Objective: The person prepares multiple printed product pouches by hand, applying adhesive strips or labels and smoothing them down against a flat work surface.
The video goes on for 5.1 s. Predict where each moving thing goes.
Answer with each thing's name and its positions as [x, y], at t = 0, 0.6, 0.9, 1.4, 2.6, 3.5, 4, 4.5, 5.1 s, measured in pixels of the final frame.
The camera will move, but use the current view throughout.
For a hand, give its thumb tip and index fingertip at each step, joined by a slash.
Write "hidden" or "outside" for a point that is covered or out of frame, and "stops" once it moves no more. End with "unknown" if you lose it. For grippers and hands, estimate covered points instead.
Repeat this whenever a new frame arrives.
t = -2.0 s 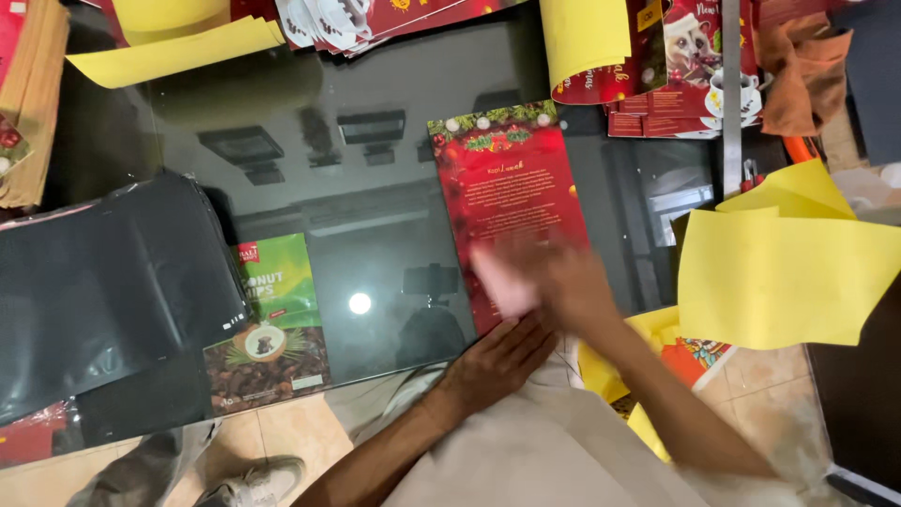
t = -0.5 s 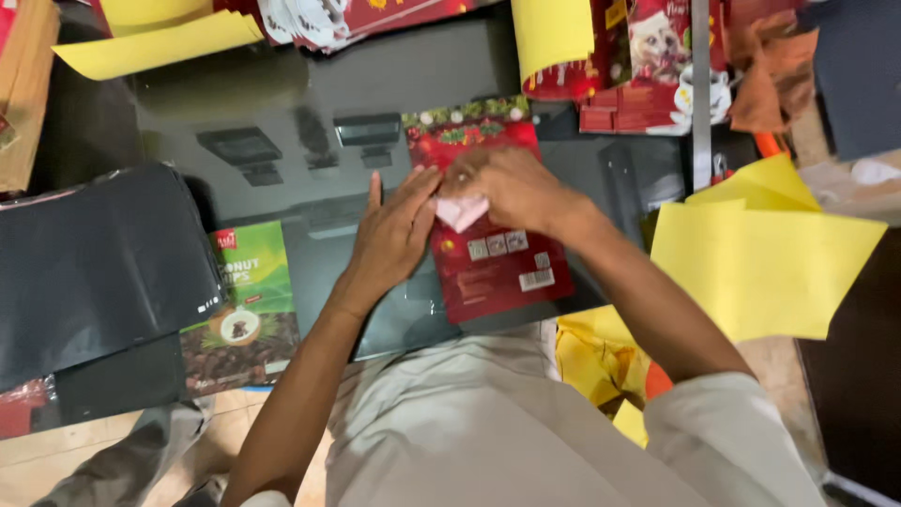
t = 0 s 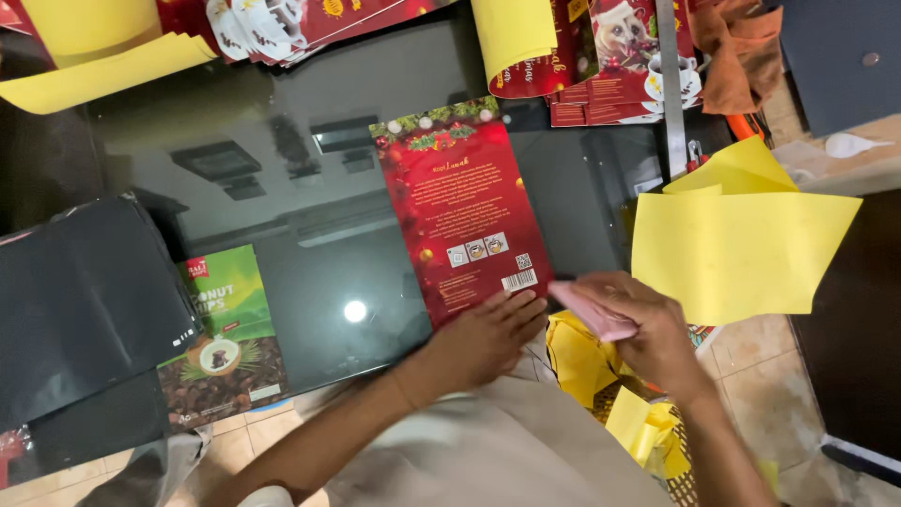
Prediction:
pink folded cloth pad: [591, 310] [489, 138] [491, 294] [469, 177] [468, 306] [522, 344] [515, 267] [501, 239] [575, 226]
red printed Christmas pouch: [462, 214] [469, 222] [463, 211] [466, 216] [396, 256] [387, 268] [375, 266] [377, 269] [387, 299]
left hand: [520, 339]/[545, 312] [526, 343]/[555, 323] [507, 318]/[522, 308] [479, 351]/[520, 316] [447, 317]/[388, 206] [439, 314]/[409, 221] [495, 291]/[453, 185] [495, 295]/[454, 187] [444, 300]/[404, 229]
right hand: [613, 328]/[564, 303] [522, 156]/[485, 134] [505, 291]/[483, 268] [507, 195]/[465, 152] [477, 312]/[455, 291] [530, 325]/[508, 324] [511, 275]/[485, 254] [504, 244]/[487, 244] [455, 363]/[431, 276]

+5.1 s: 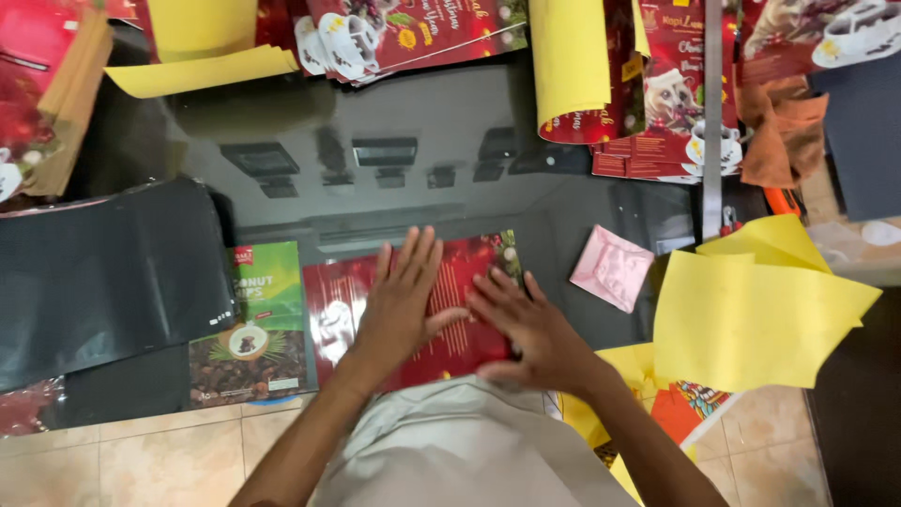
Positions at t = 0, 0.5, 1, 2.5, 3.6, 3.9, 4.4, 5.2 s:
red printed Christmas pouch: [417, 310] [465, 287] outside [419, 36] stops
plain black pouch: hidden hidden hidden [437, 268] [458, 349] stops
red Christmas label with yellow backing: [580, 68] [580, 68] [580, 68] [582, 65] [505, 269] [435, 275] [471, 374] [446, 384]
left hand: [470, 320]/[442, 246] [278, 269]/[290, 247] [300, 259]/[300, 242] [482, 280]/[476, 238] [461, 285]/[474, 254] [394, 246]/[387, 236] [454, 311]/[468, 297] [450, 315]/[453, 309]
right hand: [472, 384]/[462, 295] [600, 231]/[619, 248] outside [548, 146]/[572, 131] [507, 311]/[558, 225] [483, 360]/[508, 280] [457, 300]/[465, 274] [499, 304]/[492, 266]

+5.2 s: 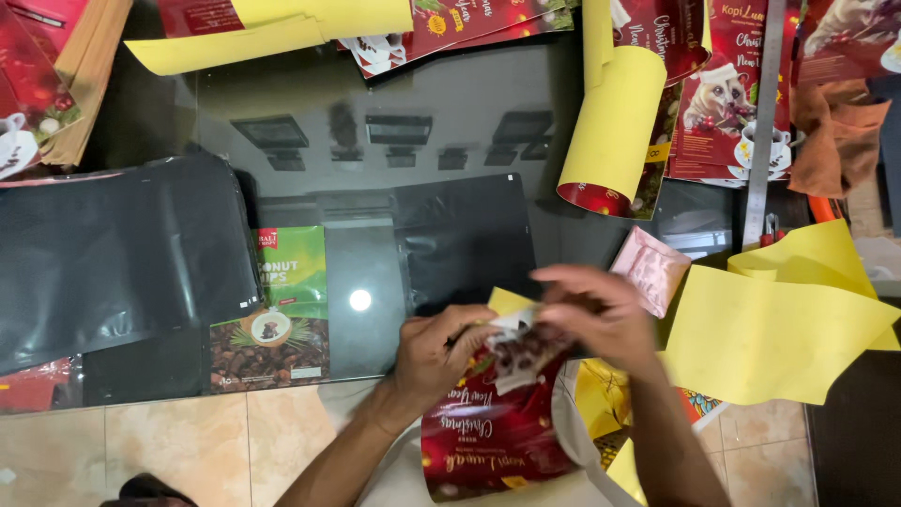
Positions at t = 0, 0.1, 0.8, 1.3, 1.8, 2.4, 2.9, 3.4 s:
red Christmas label with yellow backing: [500, 401] [493, 418] [490, 366] [473, 265] [472, 255] [475, 265] stops
left hand: [491, 321]/[496, 315] [511, 346]/[511, 342] [381, 287]/[383, 287] [395, 196]/[395, 215] [393, 191]/[395, 212] [393, 188]/[398, 209] [394, 190]/[399, 211] [391, 195]/[396, 215]
right hand: [544, 313]/[538, 272] [573, 322]/[560, 297] [627, 285]/[558, 254] [527, 189]/[537, 151] [522, 185]/[518, 171] stops

